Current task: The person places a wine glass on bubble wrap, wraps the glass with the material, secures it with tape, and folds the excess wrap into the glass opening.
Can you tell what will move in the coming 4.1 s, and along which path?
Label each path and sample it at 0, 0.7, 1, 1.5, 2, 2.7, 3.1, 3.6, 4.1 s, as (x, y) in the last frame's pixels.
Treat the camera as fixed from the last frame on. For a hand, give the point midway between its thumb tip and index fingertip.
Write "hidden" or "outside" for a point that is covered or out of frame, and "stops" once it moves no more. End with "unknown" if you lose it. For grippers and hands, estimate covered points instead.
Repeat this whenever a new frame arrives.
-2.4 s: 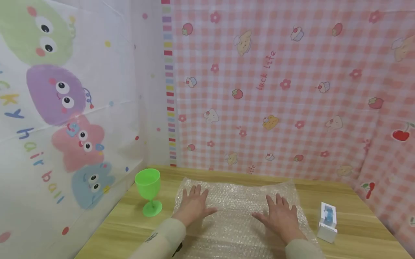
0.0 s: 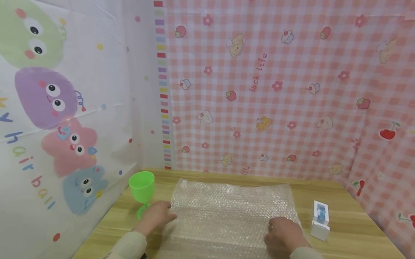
green plastic wine glass: (143, 191) (143, 191) (143, 191) (143, 190) (143, 190) (148, 182) (160, 175) (169, 179) (176, 189)
left hand: (174, 208) (149, 214) (143, 203) (142, 187) (143, 185) (148, 176) (161, 167) (172, 172) (180, 184)

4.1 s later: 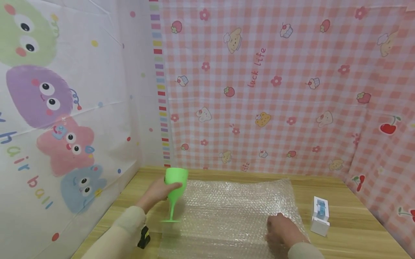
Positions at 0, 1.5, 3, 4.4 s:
green plastic wine glass: (175, 187) (178, 213) stops
left hand: (179, 182) (180, 204) (173, 202) (172, 201)

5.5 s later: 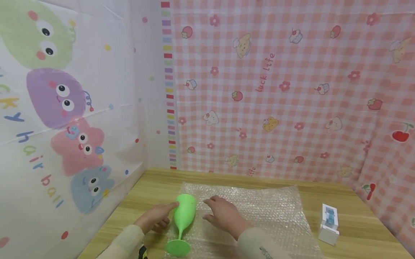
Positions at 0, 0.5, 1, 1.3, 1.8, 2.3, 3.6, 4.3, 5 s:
green plastic wine glass: (184, 217) (183, 217) (183, 217) (184, 217) (185, 217) (186, 217) (194, 218) (197, 217) (204, 218)
clear bubble wrap sheet: (241, 223) (241, 223) (241, 223) (241, 223) (241, 223) (243, 223) (246, 223) (248, 222) (251, 222)
left hand: (174, 204) (175, 204) (176, 204) (178, 205) (180, 207) (183, 206) (187, 205) (187, 206) (196, 203)
right hand: (203, 205) (190, 206) (188, 210) (189, 211) (190, 211) (192, 211) (200, 209) (204, 210) (209, 215)

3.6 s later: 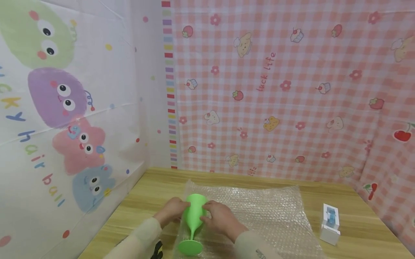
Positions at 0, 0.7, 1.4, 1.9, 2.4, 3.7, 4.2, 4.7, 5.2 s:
green plastic wine glass: (195, 217) (198, 217) (205, 218) (208, 218) (210, 218) (212, 219) (214, 219) stops
clear bubble wrap sheet: (246, 222) (248, 222) (251, 222) (252, 222) (254, 221) stops
left hand: (188, 205) (188, 205) (197, 203) (201, 202) (204, 203) (210, 202) (211, 201) (214, 203) (215, 203)
right hand: (201, 209) (205, 210) (210, 214) (212, 216) (216, 215) (212, 201) (215, 203) stops

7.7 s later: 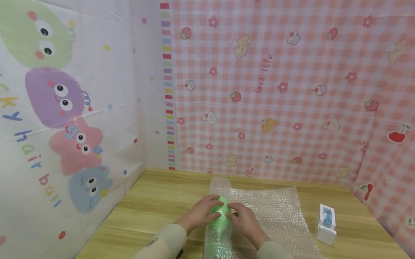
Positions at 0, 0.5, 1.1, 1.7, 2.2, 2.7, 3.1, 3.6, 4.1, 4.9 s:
green plastic wine glass: (220, 221) (223, 220) (223, 221) (224, 220) (225, 221) (227, 222) (228, 222) (228, 221) (230, 222) (227, 222)
left hand: (221, 205) (223, 207) (222, 205) (224, 206) (226, 208) (229, 210) (231, 210) (229, 208) (233, 210) (230, 206)
right hand: (225, 206) (227, 205) (228, 207) (229, 208) (231, 209) (233, 209) stops

